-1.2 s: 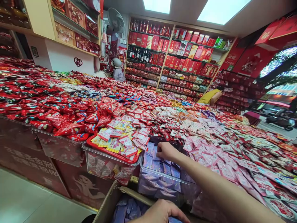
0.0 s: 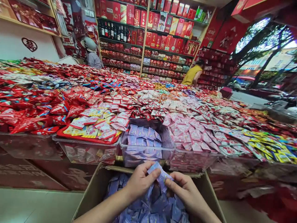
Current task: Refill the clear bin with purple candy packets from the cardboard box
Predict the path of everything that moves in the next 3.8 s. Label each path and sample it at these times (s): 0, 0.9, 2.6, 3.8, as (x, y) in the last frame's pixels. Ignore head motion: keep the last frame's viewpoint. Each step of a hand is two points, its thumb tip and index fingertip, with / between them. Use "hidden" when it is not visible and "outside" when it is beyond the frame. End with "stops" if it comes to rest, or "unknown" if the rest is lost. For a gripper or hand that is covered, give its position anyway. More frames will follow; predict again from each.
purple candy packet: (160, 175) (169, 169) (157, 187) (169, 186)
left hand: (161, 170)/(162, 173) (158, 171)/(163, 166) (160, 171)/(160, 168) (168, 193)/(168, 169)
right hand: (166, 181)/(166, 189) (177, 174)/(174, 171) unknown

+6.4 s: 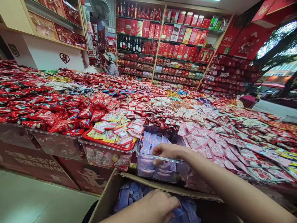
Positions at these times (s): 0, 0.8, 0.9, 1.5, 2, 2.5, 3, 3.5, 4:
purple candy packet: hidden (182, 194) (186, 197) (188, 214) (182, 148) (168, 158) hidden hidden hidden
left hand: (172, 218)/(178, 210) (184, 202)/(182, 180) (187, 203)/(183, 179) (186, 209)/(187, 194) (181, 217)/(182, 215) (174, 219)/(174, 213) (174, 218)/(175, 212) (173, 219)/(173, 212) (173, 218)/(172, 212)
right hand: (154, 166)/(155, 162) (188, 198)/(186, 193) (191, 193)/(190, 197) (189, 209)/(185, 201) (192, 152)/(191, 152) (175, 160)/(173, 160) (172, 172)/(170, 166) (168, 173)/(167, 169) (165, 170)/(164, 169)

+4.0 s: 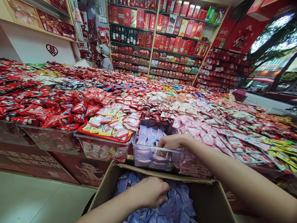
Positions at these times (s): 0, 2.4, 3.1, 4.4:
purple candy packet: hidden (171, 192) (176, 186) (160, 146)
left hand: (167, 201)/(166, 196) (179, 190)/(183, 189) (179, 189)/(179, 179) (171, 196)/(178, 191)
right hand: (160, 159)/(159, 159) (177, 184)/(179, 194) (181, 187)/(182, 181) (167, 147)/(164, 148)

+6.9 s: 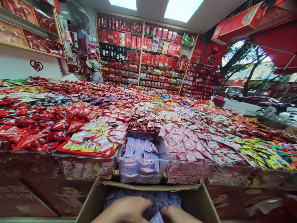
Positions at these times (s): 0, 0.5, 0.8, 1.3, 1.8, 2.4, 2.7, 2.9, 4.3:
purple candy packet: (156, 218) (166, 198) (165, 200) (167, 203) (165, 200) (174, 181) (170, 171) (167, 150) hidden
left hand: outside/(155, 211) (166, 211)/(168, 196) (165, 211)/(162, 209) (169, 206)/(164, 185) (168, 207)/(165, 185) (166, 204)/(167, 187) (163, 195)/(164, 187) (163, 204)/(165, 200) (159, 210)/(166, 208)
right hand: outside/(159, 221) (169, 200)/(168, 196) (167, 203)/(166, 197) (179, 204)/(174, 197) (172, 207)/(170, 200) (180, 180)/(183, 183) (177, 168)/(183, 172) (173, 149)/(175, 147) (150, 163)/(154, 161)

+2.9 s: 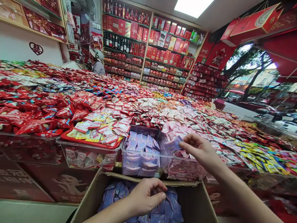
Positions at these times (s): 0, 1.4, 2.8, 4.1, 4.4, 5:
left hand: (166, 196)/(167, 193) (161, 201)/(168, 200) (161, 203)/(166, 201) (155, 151)/(157, 155) (155, 153)/(157, 156) (157, 152)/(157, 156)
right hand: (180, 145)/(182, 143) (151, 158)/(157, 155) (161, 155)/(157, 160) (183, 222)/(172, 218) (170, 217)/(158, 206) unknown

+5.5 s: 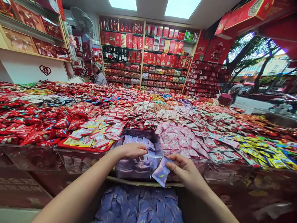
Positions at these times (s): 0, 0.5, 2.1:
purple candy packet: (162, 172) (160, 163) (152, 142)
left hand: (147, 153)/(148, 156) (150, 147)/(153, 143) (130, 156)/(134, 150)
right hand: (167, 163)/(165, 163) (167, 157)/(165, 155) (156, 137)/(155, 138)

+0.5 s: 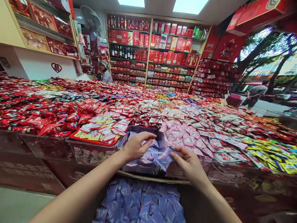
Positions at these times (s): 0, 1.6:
purple candy packet: (164, 159) (156, 138)
left hand: (154, 143)/(158, 139) (135, 151)/(139, 146)
right hand: (171, 153)/(169, 151) (160, 134)/(160, 135)

